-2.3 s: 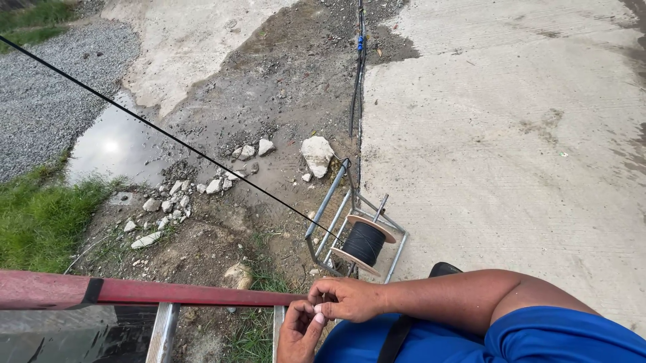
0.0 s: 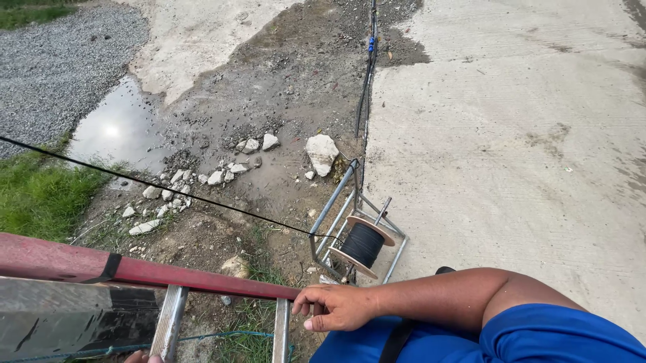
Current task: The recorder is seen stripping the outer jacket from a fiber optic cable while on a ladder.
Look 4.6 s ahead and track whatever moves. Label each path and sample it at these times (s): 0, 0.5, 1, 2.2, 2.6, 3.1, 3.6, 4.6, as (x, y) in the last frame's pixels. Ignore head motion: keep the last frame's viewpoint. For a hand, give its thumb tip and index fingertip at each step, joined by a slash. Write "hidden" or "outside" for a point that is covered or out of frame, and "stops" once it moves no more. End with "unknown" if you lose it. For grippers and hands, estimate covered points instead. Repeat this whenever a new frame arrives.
right hand: (308, 328)/(295, 313) outside/(210, 362) (83, 362)/(88, 354) (112, 331)/(117, 320) (110, 336)/(112, 329) (121, 329)/(118, 328) (125, 325)/(114, 322) (120, 349)/(113, 341)

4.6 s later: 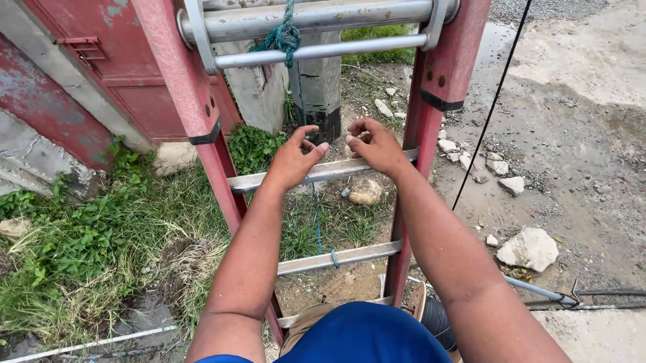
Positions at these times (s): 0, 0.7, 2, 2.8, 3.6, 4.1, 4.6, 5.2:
left hand: (327, 150)/(316, 129) (315, 142)/(315, 133) (350, 229)/(348, 222) (327, 171)/(324, 160) (328, 169)/(323, 166) stops
right hand: (348, 138)/(352, 130) (352, 134)/(351, 128) (352, 221)/(351, 217) (330, 163)/(331, 159) stops

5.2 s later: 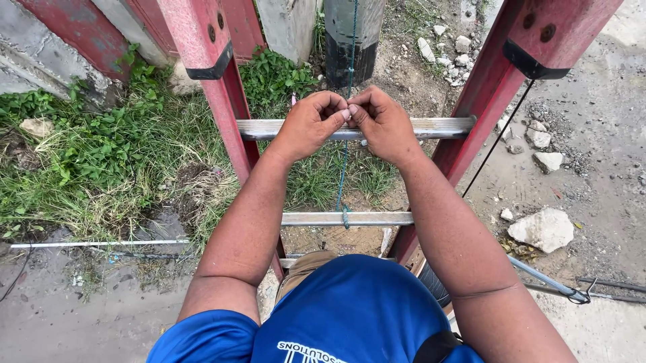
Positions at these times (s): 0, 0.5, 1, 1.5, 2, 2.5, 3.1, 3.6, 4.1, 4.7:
left hand: (348, 114)/(344, 110) (349, 114)/(345, 113) (357, 121)/(350, 110) (397, 163)/(374, 84) (382, 147)/(376, 90) (393, 162)/(374, 88) (392, 153)/(374, 95) (364, 150)/(373, 99) (374, 163)/(376, 97) (372, 164)/(371, 95)
right hand: (351, 109)/(353, 106) (351, 108)/(352, 106) (347, 107)/(352, 103) (366, 86)/(364, 96) (366, 95)/(365, 94) (364, 95)/(362, 93) (363, 98)/(362, 94) (364, 97)/(362, 95) (361, 94)/(363, 95) (357, 93)/(360, 94)

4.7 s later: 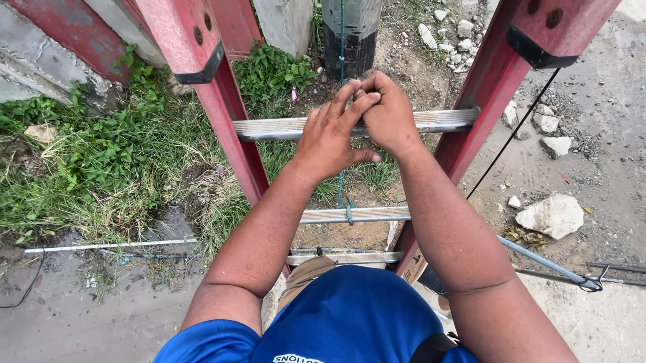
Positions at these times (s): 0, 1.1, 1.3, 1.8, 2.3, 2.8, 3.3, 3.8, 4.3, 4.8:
left hand: (375, 163)/(373, 93) (351, 92)/(359, 93) (351, 98)/(355, 92) (347, 106)/(348, 99) (348, 97)/(350, 96) (349, 100)/(354, 106) (347, 105)/(354, 105) (349, 107)/(354, 110) (343, 100)/(350, 100) (337, 88)/(346, 104)
right hand: (359, 90)/(362, 91) (363, 96)/(367, 96) (360, 97)/(363, 97) (355, 95)/(359, 95) (361, 96)/(360, 93) (360, 102)/(355, 98) (358, 106)/(355, 102) (358, 105)/(357, 103) (373, 103)/(367, 108) (388, 77)/(368, 103)

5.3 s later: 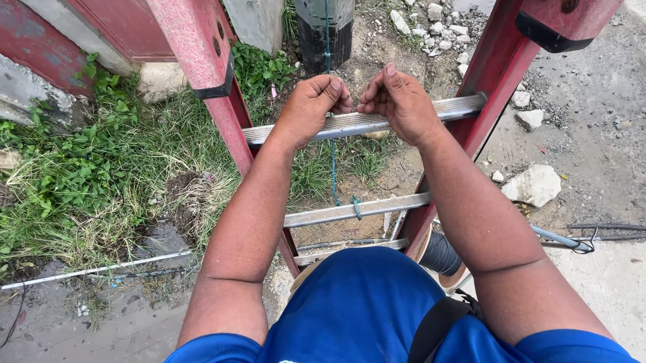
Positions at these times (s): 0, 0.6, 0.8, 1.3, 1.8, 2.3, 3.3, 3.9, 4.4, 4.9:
left hand: (339, 80)/(348, 97) (345, 84)/(346, 89) (339, 74)/(348, 91) (351, 89)/(361, 74) (348, 89)/(367, 78) (328, 90)/(355, 81) (329, 88)/(330, 52) (351, 91)/(350, 79) (348, 84)/(356, 77) (353, 88)/(356, 77)
right hand: (393, 66)/(374, 93) (398, 61)/(380, 88) (397, 59)/(381, 89) (408, 85)/(385, 105) (420, 90)/(383, 104) (362, 135)/(348, 126) (363, 86)/(359, 81) (346, 92)/(352, 99) (352, 86)/(351, 93) (353, 85)/(352, 93)

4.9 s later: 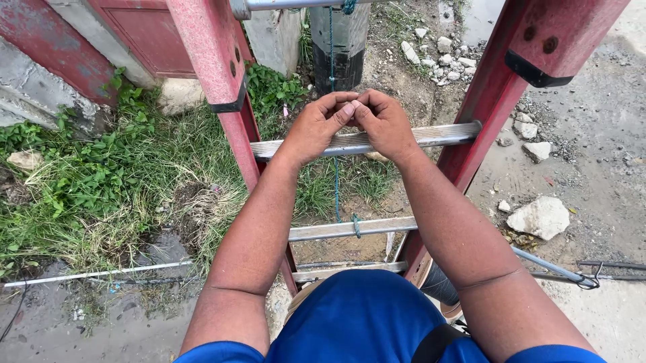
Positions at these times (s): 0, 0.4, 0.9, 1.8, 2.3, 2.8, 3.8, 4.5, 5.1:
left hand: (353, 107)/(358, 98) (352, 109)/(357, 97) (350, 110)/(357, 99) (349, 109)/(355, 104) (345, 108)/(352, 109) (346, 108)/(351, 111) (347, 110)/(355, 111) (344, 110)/(343, 123) (341, 108)/(341, 116)
right hand: (354, 104)/(353, 112) (354, 104)/(354, 111) (353, 106)/(353, 114) (352, 106)/(353, 112) (349, 108)/(352, 113) (349, 109)/(352, 114) (355, 107)/(358, 111) (345, 111)/(348, 111) (343, 112)/(345, 115)

